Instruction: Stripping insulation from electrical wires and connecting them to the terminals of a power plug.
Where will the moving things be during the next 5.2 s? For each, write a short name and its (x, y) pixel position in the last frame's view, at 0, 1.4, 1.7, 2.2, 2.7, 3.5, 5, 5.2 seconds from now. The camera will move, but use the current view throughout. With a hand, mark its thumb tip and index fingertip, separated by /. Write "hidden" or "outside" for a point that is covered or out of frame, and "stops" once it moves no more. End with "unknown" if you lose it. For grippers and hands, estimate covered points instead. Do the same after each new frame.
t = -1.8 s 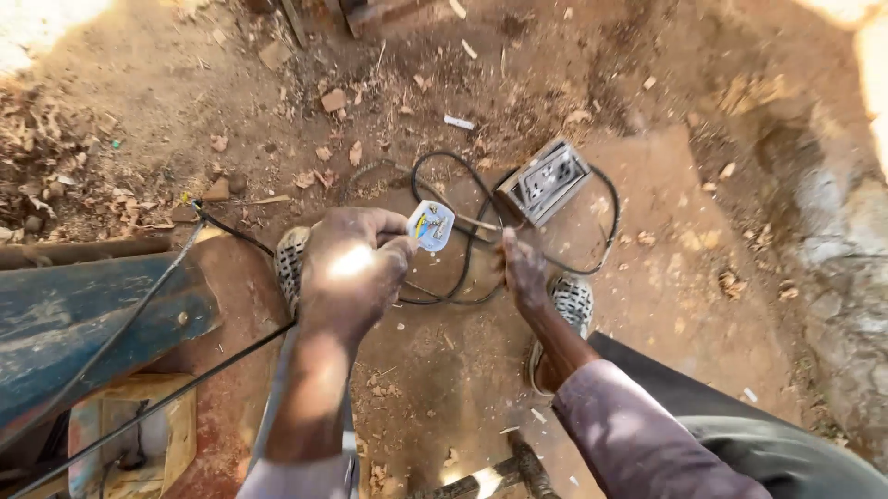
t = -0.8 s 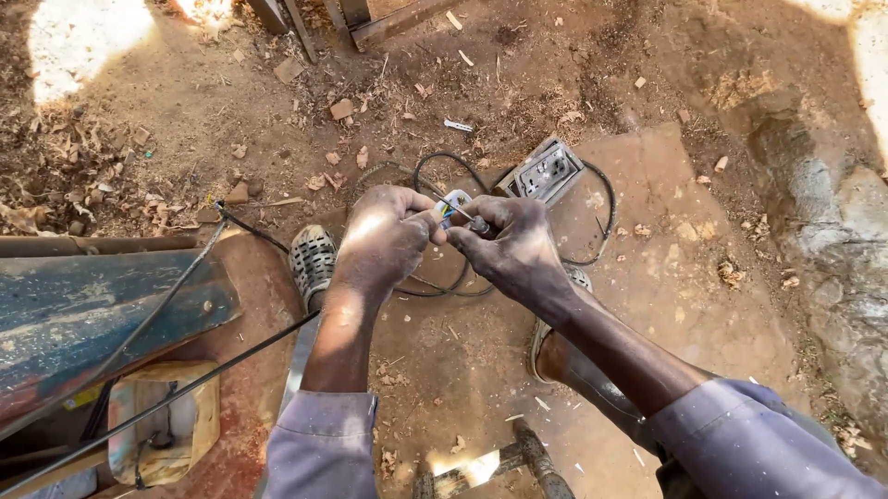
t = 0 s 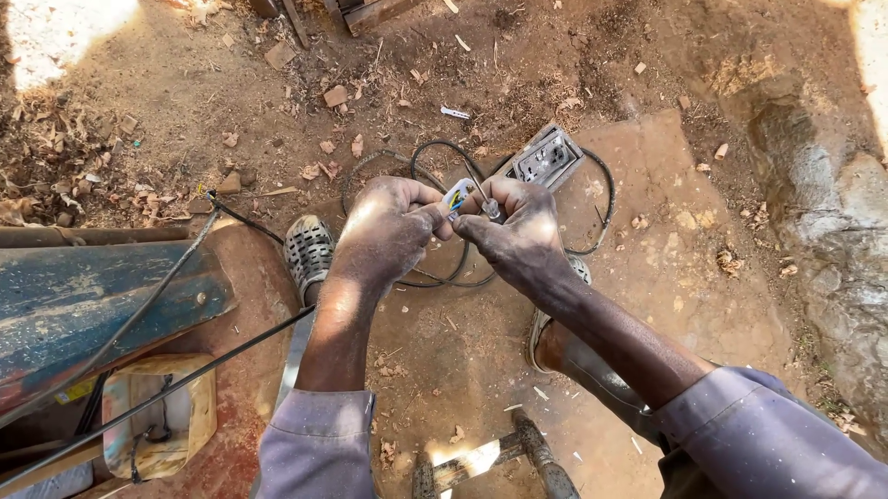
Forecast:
small clear-handled screwdriver: (488, 204) (474, 219) (474, 222) (476, 214) (540, 158) (467, 214) (466, 219) (469, 221)
right hand: (460, 221)/(462, 217) (462, 217)/(465, 214) (461, 224)/(460, 223) (453, 209)/(466, 213) (508, 157)/(505, 164) (460, 210)/(451, 214) (452, 219)/(459, 220) (453, 219)/(458, 225)

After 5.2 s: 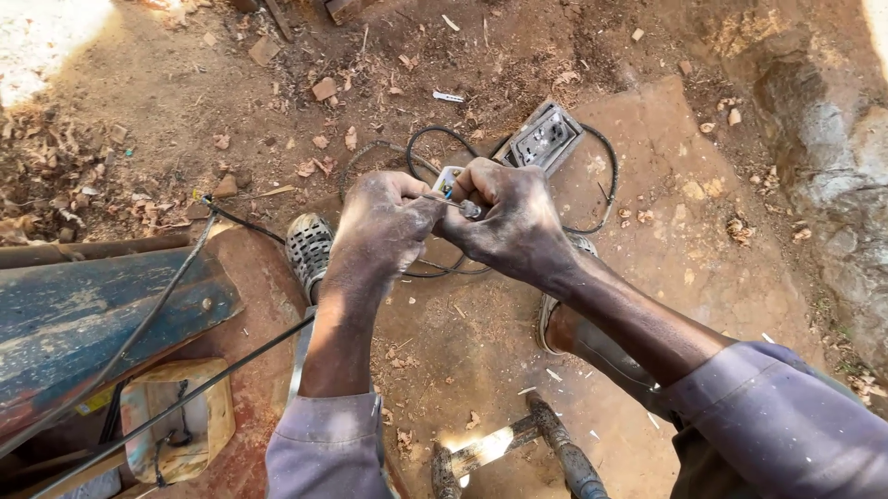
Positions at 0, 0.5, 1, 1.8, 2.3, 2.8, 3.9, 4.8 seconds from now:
white power plug: (448, 183) (451, 183) (454, 181) (460, 180) (458, 176) (457, 179) (462, 155) (464, 152)
small clear-handled screwdriver: (466, 208) (471, 210) (479, 207) (486, 204) (488, 203) (482, 215) (532, 145) (531, 141)
black power cable: (201, 388) (193, 395) (198, 388) (203, 378) (198, 378) (203, 373) (221, 373) (225, 353)
left hand: (436, 203)/(444, 213) (444, 204)/(438, 212) (450, 206)/(445, 212) (460, 204)/(457, 206) (463, 211)/(469, 209) (466, 209)/(474, 203) (452, 178)/(454, 190) (461, 191)/(466, 184)
right hand: (449, 207)/(455, 213) (447, 209)/(451, 211) (452, 207)/(457, 206) (459, 201)/(470, 201) (461, 204)/(469, 202) (462, 203)/(469, 208) (481, 141)/(480, 176) (484, 138)/(478, 173)

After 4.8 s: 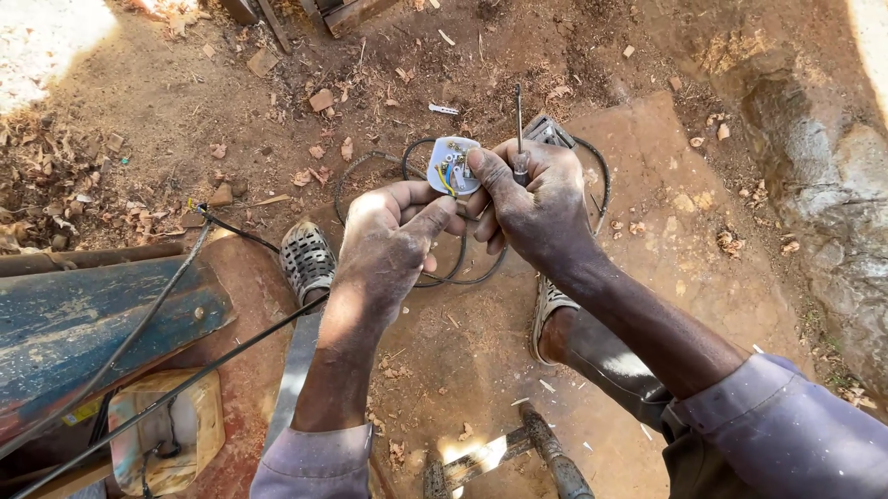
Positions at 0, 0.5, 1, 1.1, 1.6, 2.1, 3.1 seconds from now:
white power plug: (455, 166) (447, 173) (437, 170) (436, 171) (437, 175) stops
small clear-handled screwdriver: (520, 157) (513, 161) (493, 182) (493, 183) (497, 178) (508, 156) (466, 190)
black power cable: (215, 363) (204, 362) (199, 356) (195, 358) (198, 363) (203, 360) (201, 356)
left hand: (452, 204)/(457, 197) (445, 202)/(451, 191) (434, 195)/(441, 189) (433, 198)/(440, 191) (436, 205)/(445, 199) (430, 205)/(441, 199) (427, 200)/(437, 200)
right hand: (474, 153)/(469, 186) (463, 161)/(463, 195) (442, 178)/(434, 171) (443, 185)/(435, 175) (445, 190)/(439, 179) (454, 182)/(452, 182) (475, 184)/(518, 232)

